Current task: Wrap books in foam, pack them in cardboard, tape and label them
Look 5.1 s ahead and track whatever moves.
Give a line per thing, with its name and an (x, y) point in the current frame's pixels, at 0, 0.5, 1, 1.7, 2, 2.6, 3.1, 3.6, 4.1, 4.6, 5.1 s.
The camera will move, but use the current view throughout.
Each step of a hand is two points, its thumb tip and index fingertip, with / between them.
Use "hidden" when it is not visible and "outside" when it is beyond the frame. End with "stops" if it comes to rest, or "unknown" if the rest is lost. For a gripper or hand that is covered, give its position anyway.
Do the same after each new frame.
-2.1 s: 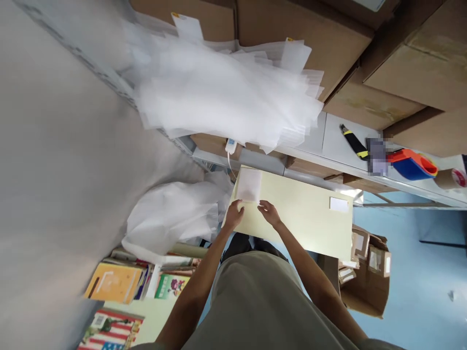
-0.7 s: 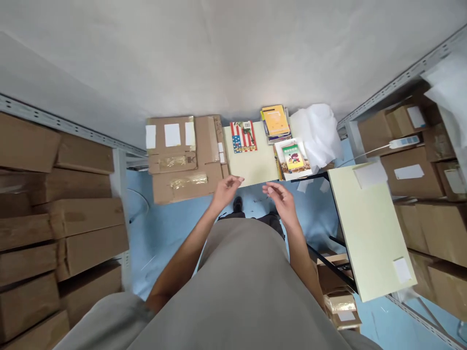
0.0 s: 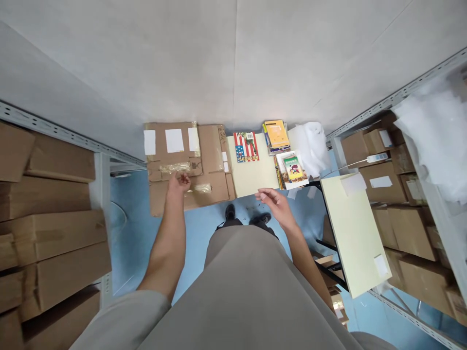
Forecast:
small cardboard box with white labels: (173, 151) (180, 144) (271, 169) (357, 226) (370, 247) (378, 251) (374, 235) (372, 229) (371, 227) (376, 232) (380, 232)
left hand: (177, 170)/(180, 172) (188, 166)/(184, 172) (258, 179)/(248, 180) (360, 217)/(346, 211) (383, 237)/(368, 227) (389, 236)/(379, 228) (382, 217)/(380, 214) (377, 211)/(378, 211) (381, 210)/(371, 208) (392, 219)/(376, 214) (399, 216)/(383, 213)
right hand: (261, 194)/(258, 192) (262, 192)/(259, 191) (326, 208)/(318, 205) (392, 260)/(380, 253) (398, 285)/(386, 279) (398, 287)/(387, 282) (390, 265)/(381, 262) (387, 252)/(377, 248) (403, 253)/(386, 247) (405, 256)/(390, 252) (410, 257)/(393, 253)

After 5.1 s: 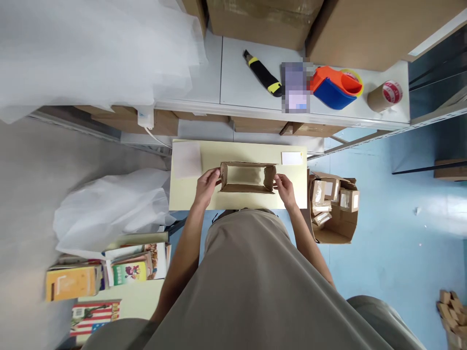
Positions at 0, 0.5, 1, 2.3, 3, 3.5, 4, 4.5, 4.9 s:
left hand: (220, 171)/(221, 169) (230, 173)/(223, 171) (229, 175)/(222, 170) (225, 183)/(225, 172) (229, 180)/(226, 179) stops
right hand: (276, 175)/(272, 178) (264, 174)/(270, 178) (264, 176)/(270, 178) (268, 183)/(270, 170) (267, 178)/(267, 179) (265, 177)/(267, 179) (258, 179)/(267, 177) (263, 179)/(268, 178) (267, 179)/(267, 180)

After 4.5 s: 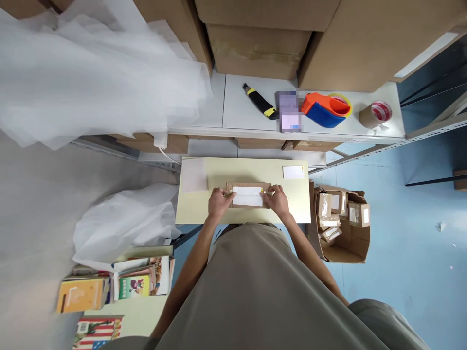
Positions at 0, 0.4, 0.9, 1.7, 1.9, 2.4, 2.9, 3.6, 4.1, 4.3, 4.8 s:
orange and blue tape dispenser: (326, 110) (326, 110) (326, 110) (326, 109) (329, 124) (266, 185) (233, 198) (222, 214) (237, 206) (230, 193) (224, 190)
left hand: (234, 193)/(227, 194) (232, 193)/(226, 195) (260, 174)/(261, 174) (307, 170)/(304, 173) (290, 184)/(288, 185) (255, 205)/(253, 203) (214, 207)/(215, 199) (196, 196)/(205, 200) (210, 188)/(216, 193) (219, 183)/(222, 189) (231, 185)/(233, 187)
right hand: (264, 193)/(269, 192) (268, 193)/(268, 194) (292, 176)/(288, 171) (320, 119)/(326, 112) (316, 135)/(325, 131) (254, 200)/(260, 189) (222, 210)/(238, 200) (213, 222)/(231, 214) (225, 210)/(248, 213) (219, 195)/(243, 199) (214, 192)/(237, 194)

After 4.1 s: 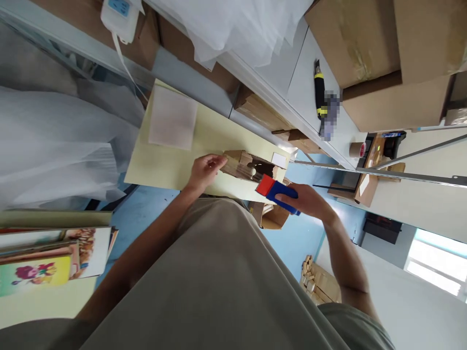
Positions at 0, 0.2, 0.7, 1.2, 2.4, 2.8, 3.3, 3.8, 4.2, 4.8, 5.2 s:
small cardboard box with white labels: (250, 167) (250, 167) (246, 165) (248, 171) (247, 175) (251, 174) (253, 178) (260, 178) stops
orange and blue tape dispenser: (278, 193) (280, 180) (271, 175) (272, 182) (263, 187) (278, 183) (272, 181) (271, 182) (280, 188) (290, 190) (282, 189)
left hand: (233, 160)/(227, 165) (234, 155)/(228, 161) (235, 158)/(233, 160) (247, 188)/(244, 153) (244, 177)/(251, 157) (243, 176)/(249, 156) (243, 181)/(247, 164) (242, 173)/(236, 172) stops
right hand: (271, 196)/(285, 202) (273, 181)/(291, 190) (263, 174)/(285, 184) (264, 184)/(284, 191) (256, 189)/(278, 194) (269, 182)/(288, 190) (264, 182)/(276, 182) (265, 184)/(268, 178) (277, 189)/(280, 189) (286, 190)/(290, 192) (280, 191)/(283, 191)

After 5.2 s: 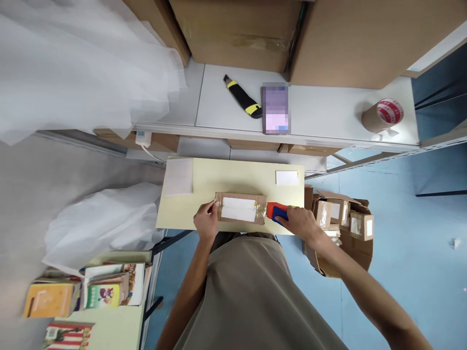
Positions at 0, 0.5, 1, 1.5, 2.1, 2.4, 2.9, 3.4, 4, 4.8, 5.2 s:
small cardboard box with white labels: (241, 208) (240, 207) (238, 223) (238, 223) (237, 204) (236, 205) (228, 193) (227, 196) (229, 191) (229, 195) (228, 195)
orange and blue tape dispenser: (282, 213) (290, 206) (321, 116) (328, 108) stops
left hand: (216, 202)/(217, 202) (219, 196)/(215, 190) (339, 158)/(337, 129) (245, 185)/(238, 170) (231, 204)/(221, 201) (216, 200)/(220, 207) (208, 213)/(214, 208) (211, 194)/(212, 187) (215, 205)/(208, 192) (199, 196)/(205, 189) (197, 196)/(203, 189)
right hand: (278, 216)/(288, 215) (285, 209)/(295, 209) (320, 134)/(317, 132) (301, 159)/(312, 143) (258, 205)/(266, 200) unknown

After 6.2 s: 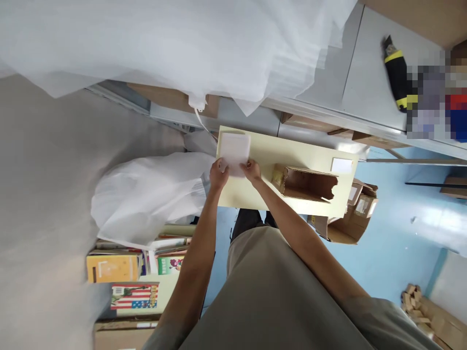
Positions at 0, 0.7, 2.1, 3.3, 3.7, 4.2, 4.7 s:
small cardboard box with white labels: (306, 184) (306, 184) (302, 178) (302, 179) (300, 177) stops
book wrapped in white foam: (234, 154) (255, 180) (316, 184) (315, 184) (315, 184) hidden hidden
left hand: (230, 166)/(223, 158) (236, 179)/(244, 175) (301, 185)/(303, 182) (292, 186)/(291, 169) (295, 189)/(288, 162) (289, 181)/(287, 176) (285, 176)/(283, 175)
right hand: (240, 164)/(244, 165) (269, 200)/(272, 194) (331, 188)/(329, 175) (324, 192)/(321, 179) (315, 192)/(322, 173) (325, 187)/(320, 182) (324, 183)/(320, 179)

